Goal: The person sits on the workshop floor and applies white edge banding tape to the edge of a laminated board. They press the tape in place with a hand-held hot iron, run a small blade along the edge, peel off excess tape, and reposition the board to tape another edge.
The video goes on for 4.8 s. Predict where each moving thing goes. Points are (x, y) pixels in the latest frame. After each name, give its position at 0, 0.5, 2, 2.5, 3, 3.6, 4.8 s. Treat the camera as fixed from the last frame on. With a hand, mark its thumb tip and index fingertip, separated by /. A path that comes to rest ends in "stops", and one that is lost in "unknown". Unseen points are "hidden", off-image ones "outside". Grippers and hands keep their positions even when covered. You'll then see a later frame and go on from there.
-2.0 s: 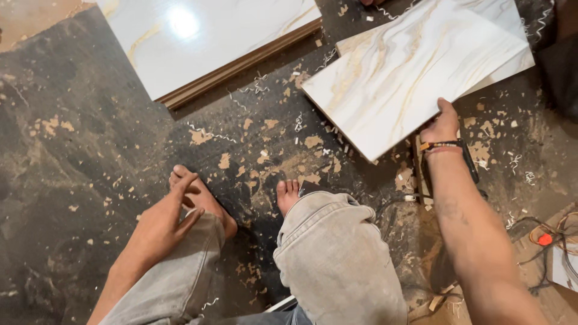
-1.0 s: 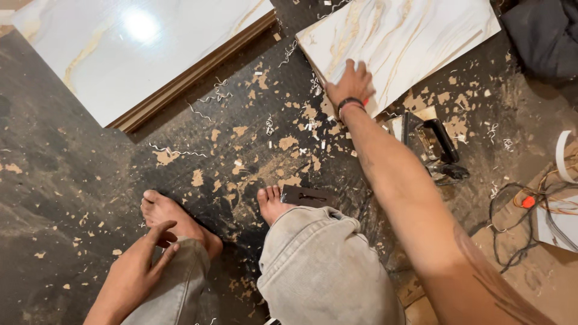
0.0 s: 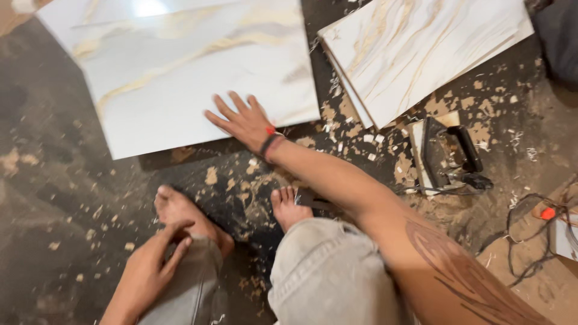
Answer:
large white laminated board: (199, 77) (199, 220) (135, 264) (160, 243) (162, 280) (199, 208) (198, 220)
white edge banding tape strip: hidden hidden (152, 311) outside (162, 221) (233, 144) (218, 151)
left hand: (189, 243)/(190, 222) (191, 246)/(194, 229) (163, 296)/(148, 304) (80, 320)/(75, 316) (190, 219)/(179, 193) (172, 209)/(145, 201) (212, 185)/(201, 152)
right hand: (237, 127)/(202, 105) (266, 152)/(246, 138) (129, 207)/(135, 212) (137, 202)/(136, 204) (242, 184)/(204, 145) (367, 59)/(356, 40) (252, 144)/(239, 129)

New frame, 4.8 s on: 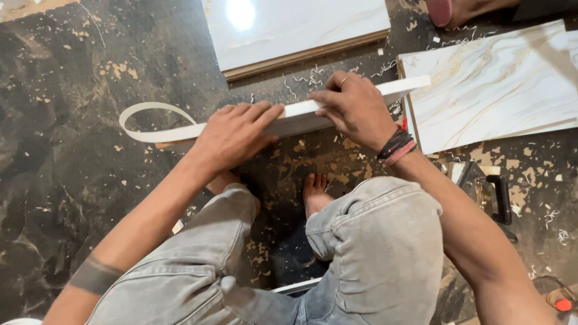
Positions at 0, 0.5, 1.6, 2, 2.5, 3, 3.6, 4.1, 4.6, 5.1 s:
large white laminated board: (289, 122) (297, 118) (284, 123) (281, 125) (277, 127) (267, 124) (270, 122) (284, 120) (279, 123) (286, 121)
white edge banding tape strip: (289, 110) (292, 109) (279, 113) (272, 117) (268, 118) (258, 113) (257, 111) (275, 108) (272, 110) (280, 109)
metal iron with black handle: (483, 199) (483, 199) (478, 199) (471, 197) (460, 86) (403, 89) (433, 79) (321, 99) (350, 91) (397, 82)
left hand: (272, 136)/(276, 106) (265, 125)/(266, 106) (377, 97)/(379, 91) (379, 100)/(382, 93) (380, 103)/(381, 94) (352, 96)/(351, 90) (334, 100)/(328, 89) (283, 115)/(274, 103) (266, 118)/(253, 111) (265, 117)/(253, 111)
right hand: (318, 114)/(313, 98) (385, 95)/(381, 78) (484, 166)/(500, 164) (478, 171)/(482, 174) (495, 56)/(492, 53) (419, 43)/(430, 39) (454, 30)/(472, 9) (338, 52)/(358, 36) (372, 47)/(378, 50) (424, 36)/(433, 38)

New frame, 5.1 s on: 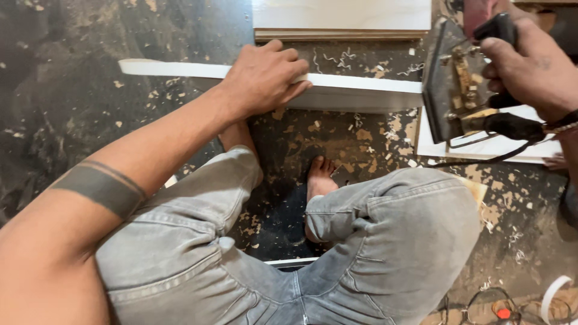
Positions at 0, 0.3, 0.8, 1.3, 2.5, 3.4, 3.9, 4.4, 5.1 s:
large white laminated board: (339, 93) (313, 92) (296, 97) (286, 105) (286, 105) (302, 104) (311, 93) (341, 93) (376, 91)
white edge banding tape strip: (325, 80) (301, 75) (223, 62) (208, 59) hidden hidden (315, 74) (320, 82) (334, 79)
metal iron with black handle: (461, 79) (355, 70) (230, 70) (192, 75) (177, 82) (201, 76) (364, 84) (495, 146) (473, 216)
left hand: (307, 86)/(295, 75) (281, 80)/(269, 67) (198, 64)/(191, 56) (201, 60)/(200, 68) (204, 131)/(202, 127) (222, 84)/(217, 58) (221, 86)/(214, 66) (212, 90)/(207, 75) (211, 75)/(207, 59)
right hand: (485, 42)/(490, 46) (370, 29)/(379, 36) (242, 22)/(257, 26) (210, 22)/(229, 21) (194, 29)/(217, 24) (194, 30)/(218, 23) (381, 45)/(391, 51) (510, 127)/(511, 128) (492, 152)/(506, 147)

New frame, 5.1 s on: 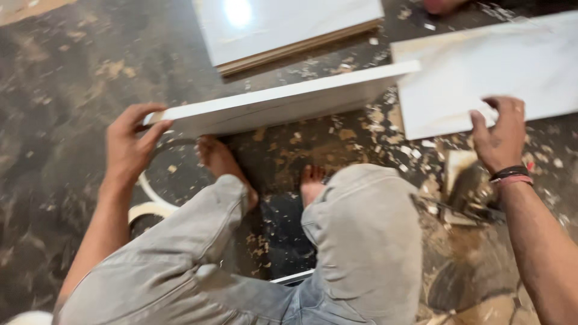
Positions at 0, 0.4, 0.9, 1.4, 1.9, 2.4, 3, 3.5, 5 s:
large white laminated board: (284, 101) (259, 106) (264, 107) (237, 100) (306, 98) (306, 100) (255, 96) (269, 97) (257, 97)
white edge banding tape strip: (284, 91) (271, 92) (277, 91) (284, 89) (303, 87) (299, 92) (284, 93) (282, 99) (271, 89)
left hand: (169, 121)/(163, 108) (170, 119)/(163, 107) (173, 118)/(164, 107) (175, 117)/(163, 107) (174, 86)/(163, 71) (313, 51)/(292, 29) (192, 71)/(190, 92) (188, 79)/(192, 100) (206, 114)/(177, 76)
right hand: (474, 117)/(487, 108) (372, 76)/(381, 68) (380, 46)/(384, 53) (188, 93)/(192, 77) (390, 29)/(383, 52) (380, 37)/(379, 62) (240, 80)/(243, 73) (383, 34)/(374, 53) (350, 98)/(346, 45)

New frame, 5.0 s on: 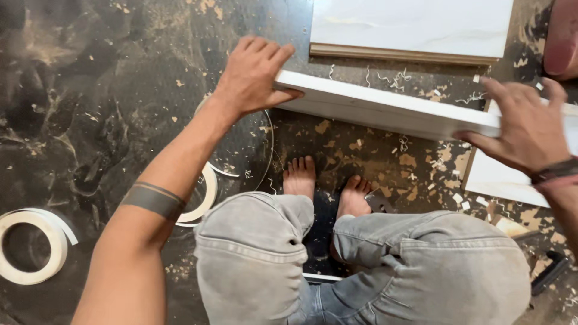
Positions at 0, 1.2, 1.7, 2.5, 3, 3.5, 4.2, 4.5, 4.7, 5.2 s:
large white laminated board: (375, 107) (366, 106) (377, 109) (380, 118) (393, 128) (396, 126) (397, 126) (396, 126) (397, 127) (391, 126)
white edge banding tape strip: (375, 97) (367, 95) (376, 96) (383, 109) (396, 123) (398, 120) (400, 118) (398, 117) (400, 119) (395, 116)
left hand: (297, 96)/(287, 46) (397, 127)/(434, 65) (305, 102)/(304, 57) (298, 107)/(283, 77) (302, 119)/(285, 93) (307, 117)/(292, 92) (308, 114)/(290, 89) stops
right hand: (448, 138)/(472, 82) (447, 135)/(472, 83) (430, 138)/(451, 69) (511, 124)/(531, 75) (537, 141)/(518, 142) (531, 146)/(519, 145) (527, 140)/(537, 148) (526, 145)/(521, 146) outside/(568, 122) (472, 92)/(488, 71)

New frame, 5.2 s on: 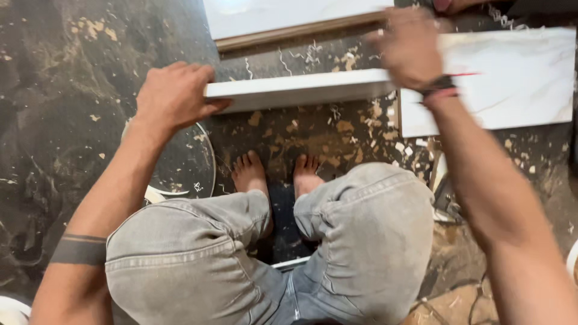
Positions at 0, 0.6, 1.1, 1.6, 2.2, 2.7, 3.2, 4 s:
large white laminated board: (312, 92) (314, 92) (301, 85) (305, 86) (324, 96) (332, 99) (315, 112) (271, 129)
white edge banding tape strip: (312, 81) (315, 80) (301, 81) (304, 82) (324, 96) (332, 99) (315, 112) (271, 129)
flat dark blade: hidden hidden (332, 170) (285, 86) (188, 42) (205, 51) (284, 40) (378, 57)
left hand: (228, 103)/(203, 83) (224, 105)/(206, 70) (263, 110)/(261, 68) (291, 103)/(299, 69) (279, 76)/(290, 72) (290, 91)/(284, 88) (348, 86)/(343, 87) (451, 63)/(472, 54)
right hand: (369, 37)/(378, 14) (435, 59)/(439, 54) (311, 136)/(312, 134) (303, 87)/(301, 73) (452, 79)/(410, 77) (441, 82)/(409, 85) (419, 80)/(395, 87) (412, 85)/(388, 83)

